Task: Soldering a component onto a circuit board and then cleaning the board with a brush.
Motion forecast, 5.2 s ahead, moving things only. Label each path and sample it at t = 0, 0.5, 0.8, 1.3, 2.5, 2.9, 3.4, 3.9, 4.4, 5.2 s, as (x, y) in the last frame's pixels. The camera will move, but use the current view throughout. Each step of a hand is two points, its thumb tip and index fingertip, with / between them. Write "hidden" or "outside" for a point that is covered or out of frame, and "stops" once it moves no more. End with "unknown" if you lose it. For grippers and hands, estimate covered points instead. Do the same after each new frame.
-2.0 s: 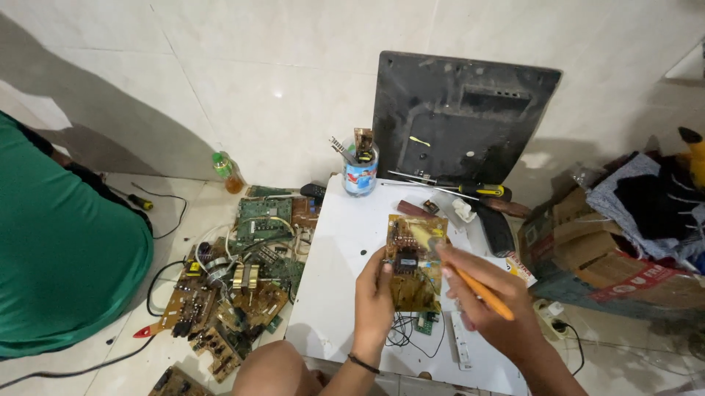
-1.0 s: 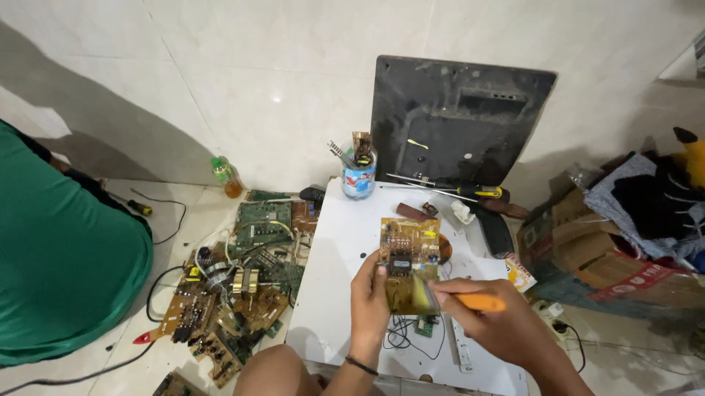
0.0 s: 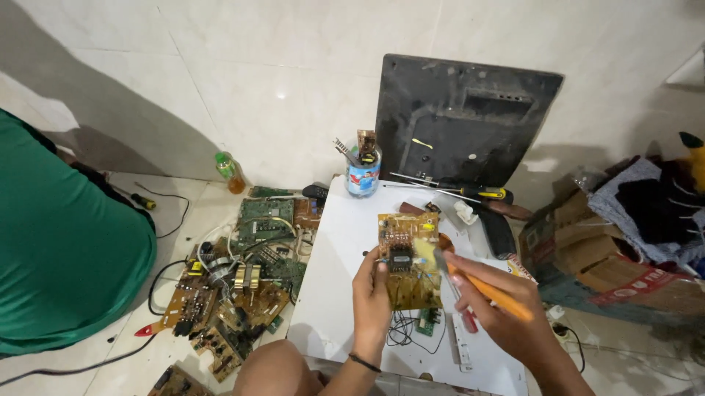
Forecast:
orange-handled paintbrush: (471, 280) (455, 305) (453, 300) (445, 303) (455, 287) (449, 298) (448, 297) (467, 267) (461, 282) (471, 273)
yellow-brown circuit board: (409, 261) (406, 257) (408, 257) (409, 257) (424, 256) (423, 258) (421, 257) (424, 257) stops
left hand: (382, 265)/(382, 247) (380, 264)/(378, 249) (383, 265)/(381, 247) (385, 265)/(385, 245) (415, 289)/(407, 246) (414, 292)/(410, 246) stops
right hand: (455, 294)/(439, 269) (443, 313)/(429, 293) (441, 312)/(425, 289) (435, 313)/(422, 290) (438, 294)/(434, 272) (437, 299)/(427, 276) (436, 299)/(423, 278) (452, 282)/(449, 251) (448, 284)/(439, 257) (458, 273)/(449, 246)

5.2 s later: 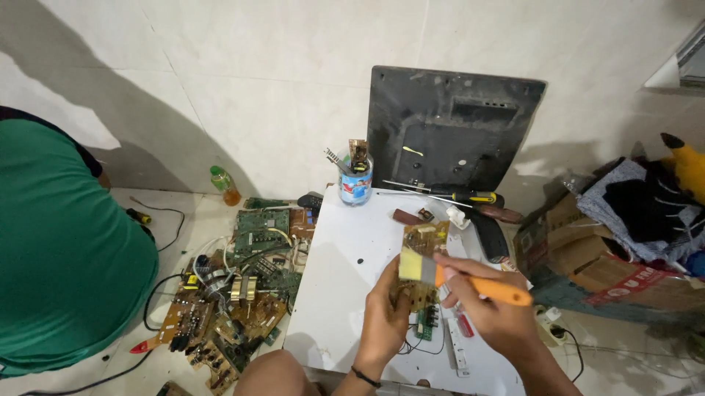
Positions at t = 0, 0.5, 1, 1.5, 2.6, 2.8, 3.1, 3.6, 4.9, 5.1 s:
orange-handled paintbrush: (464, 279) (487, 255) (486, 264) (482, 265) (503, 273) (495, 266) (470, 283) (488, 279) (490, 291) (478, 291)
yellow-brown circuit board: (422, 265) (423, 269) (421, 271) (420, 266) (391, 251) (394, 254) (405, 262) (428, 256) (430, 298) (426, 301)
small black speaker: hidden hidden hidden hidden hidden hidden hidden (393, 277) (368, 250) (361, 244)
left hand: (406, 301)/(403, 257) (403, 299)/(408, 260) (402, 298)/(408, 259) (400, 297)/(400, 256) (381, 282)/(369, 245) (379, 282)/(367, 246) (383, 289)/(379, 252) (402, 287)/(381, 262) (365, 253)/(351, 244) (355, 252)/(340, 237)
right hand: (452, 280)/(442, 254) (476, 261)/(478, 229) (477, 265)/(468, 240) (471, 269)/(465, 244) (499, 256)/(479, 269) (473, 262)/(464, 260) (441, 282)/(436, 286) (462, 269)/(457, 273) (466, 296)/(462, 299) (458, 298)/(457, 302)

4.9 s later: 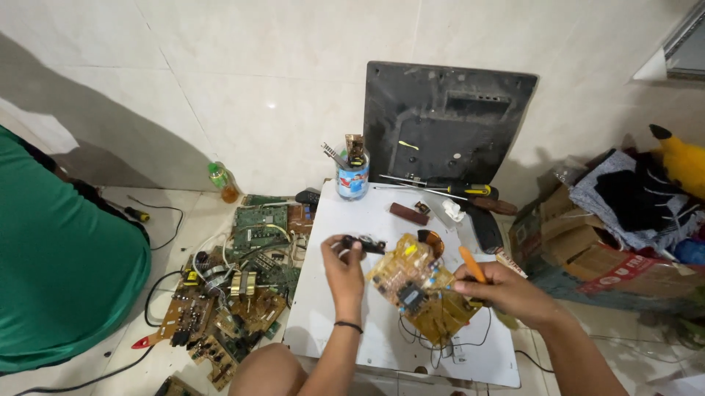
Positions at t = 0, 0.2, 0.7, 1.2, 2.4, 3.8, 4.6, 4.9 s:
orange-handled paintbrush: (483, 282) (471, 282) (487, 269) (485, 263) (428, 251) (455, 259) (446, 275) (455, 267)
yellow-brown circuit board: (424, 289) (420, 293) (425, 256) (435, 218) (389, 252) stops
small black speaker: (362, 244) (356, 238) (354, 250) (398, 281) (410, 308) (425, 277) (406, 269) (414, 279)
left hand: (359, 247)/(346, 238) (350, 246)/(335, 231) (347, 253)/(333, 246) (399, 278)/(392, 266) (401, 290)/(399, 294) (413, 278)/(408, 257) (396, 269)/(399, 253) (404, 275)/(407, 259)
right hand: (459, 287)/(455, 290) (451, 289)/(450, 294) (467, 263)/(460, 259) (472, 242)/(467, 235) (410, 259)/(412, 268) (438, 266)/(424, 256) (431, 274)/(424, 266) (436, 269)/(431, 247)

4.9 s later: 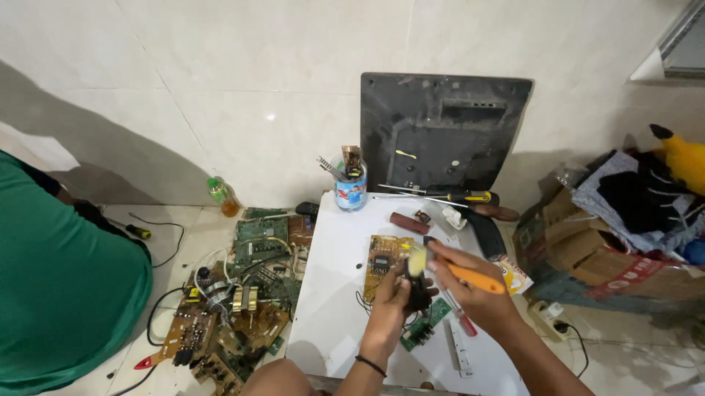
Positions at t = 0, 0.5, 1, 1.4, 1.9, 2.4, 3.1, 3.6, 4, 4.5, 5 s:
orange-handled paintbrush: (455, 273) (448, 299) (462, 272) (458, 281) (444, 286) (457, 272) (447, 287) (444, 286) (456, 269) (466, 272) (426, 291)
small black speaker: (415, 286) (410, 281) (412, 286) (393, 276) (405, 279) (409, 280) (405, 275) (406, 274) (409, 277) (406, 273) (406, 269)
left hand: (405, 282)/(408, 266) (401, 282)/(402, 264) (403, 285)/(403, 266) (387, 276)/(388, 260) (399, 282)/(397, 263) (401, 280)/(400, 261) (400, 277)/(400, 257) (398, 275)/(399, 259) (400, 276)/(402, 259) (398, 275)/(399, 257) (409, 283)/(404, 256)
right hand: (436, 275)/(430, 253) (436, 292)/(434, 302) (437, 279)/(432, 259) (434, 281)/(427, 270) (429, 287)/(423, 277) (433, 277)/(423, 262) (430, 289)/(422, 287) (428, 282)/(423, 285) (432, 275)/(424, 259) (448, 264)/(444, 286) (432, 295)/(412, 273)

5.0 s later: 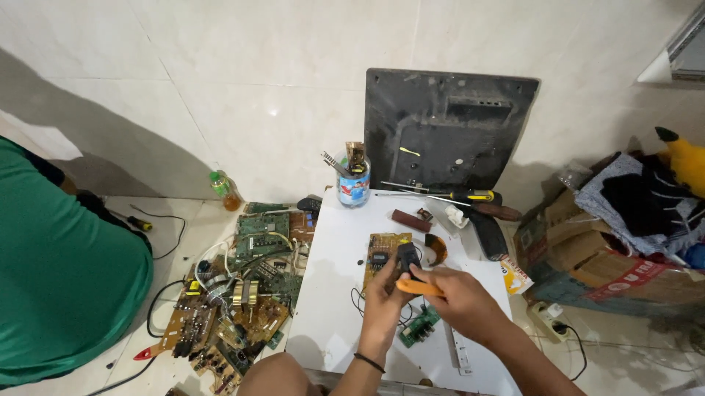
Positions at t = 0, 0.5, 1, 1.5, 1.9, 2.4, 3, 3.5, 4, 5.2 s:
orange-handled paintbrush: (427, 289) (443, 271) (443, 270) (469, 269) (452, 284) (459, 280) (469, 267) (463, 274) (476, 274) (449, 284)
small black speaker: (408, 267) (415, 276) (415, 274) (410, 279) (408, 278) (406, 281) stops
left hand: (410, 281)/(406, 254) (414, 287)/(402, 256) (419, 284)/(405, 256) (420, 286)/(402, 260) (419, 295)/(402, 261) (415, 294)/(406, 263) (416, 297)/(410, 265) (417, 296)/(409, 267) (415, 295)/(410, 263) (393, 278)/(397, 259)
right hand: (433, 294)/(413, 271) (422, 284)/(421, 286) (427, 279)/(426, 282) (449, 261)/(436, 249) (438, 278)/(426, 277) (448, 274)/(435, 265) (450, 266)/(433, 263) (447, 270)/(431, 257) (456, 266)/(442, 249) (434, 282)/(426, 270)

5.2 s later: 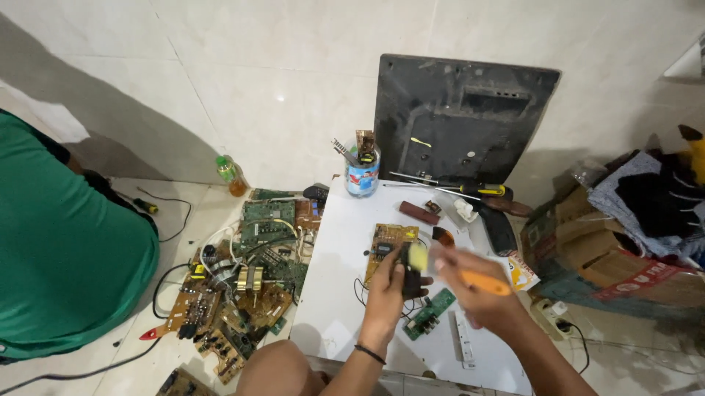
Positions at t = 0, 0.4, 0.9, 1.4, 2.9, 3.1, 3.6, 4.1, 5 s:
orange-handled paintbrush: (458, 274) (458, 281) (457, 289) (459, 285) (452, 273) (462, 269) (470, 269) (471, 273) (449, 283)
right hand: (443, 272)/(434, 259) (443, 279)/(429, 274) (441, 278)/(429, 284) (444, 277)/(431, 280) (439, 272)/(430, 264) (441, 270)/(427, 258) (450, 267)/(434, 261) (450, 266)/(433, 262) (445, 278)/(429, 269)

